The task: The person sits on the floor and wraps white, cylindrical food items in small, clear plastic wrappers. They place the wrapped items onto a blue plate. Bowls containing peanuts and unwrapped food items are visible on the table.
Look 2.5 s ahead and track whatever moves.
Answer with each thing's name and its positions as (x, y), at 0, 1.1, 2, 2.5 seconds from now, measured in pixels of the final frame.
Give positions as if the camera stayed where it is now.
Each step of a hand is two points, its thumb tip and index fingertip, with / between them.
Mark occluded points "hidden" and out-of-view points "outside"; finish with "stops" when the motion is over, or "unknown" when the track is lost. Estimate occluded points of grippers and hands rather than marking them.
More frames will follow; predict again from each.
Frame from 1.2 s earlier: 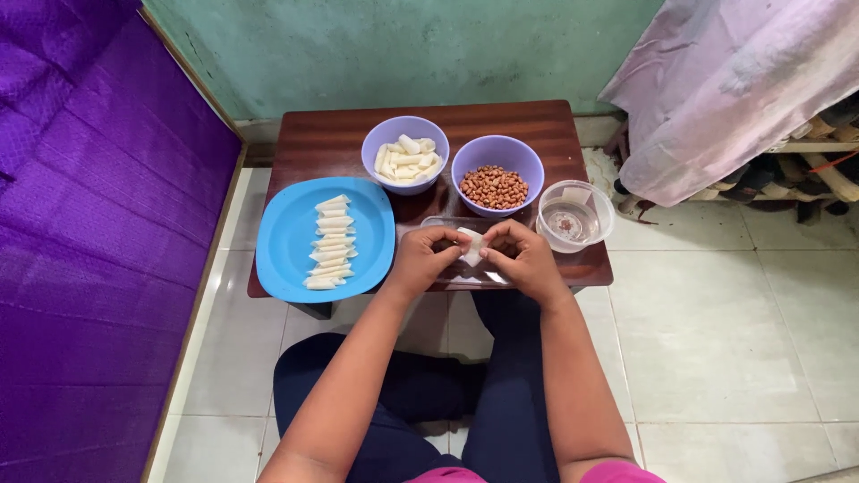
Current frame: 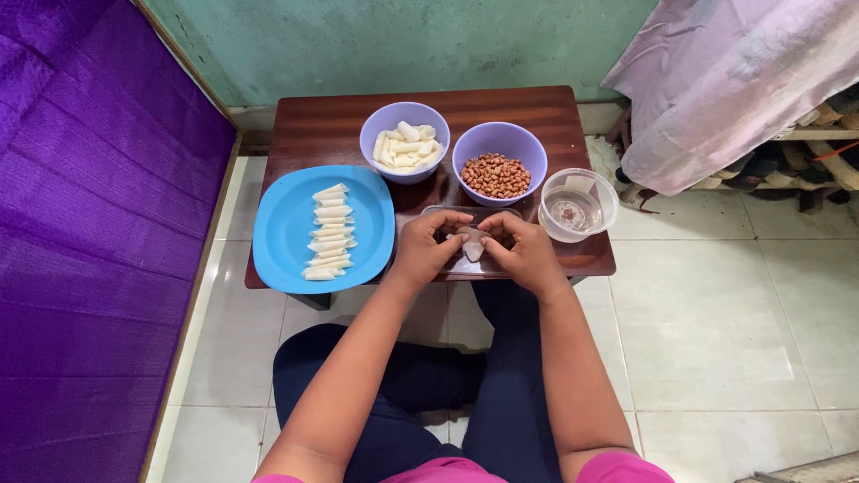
small translucent white wrapper: (472, 244) (476, 248) (475, 221) (475, 221)
left hand: (466, 240)/(469, 220) (471, 246)/(469, 236) (484, 170)/(483, 165) (492, 162)/(490, 164)
right hand: (483, 244)/(481, 232) (484, 241)/(488, 242) (515, 153)/(513, 157) (515, 154)/(510, 159)

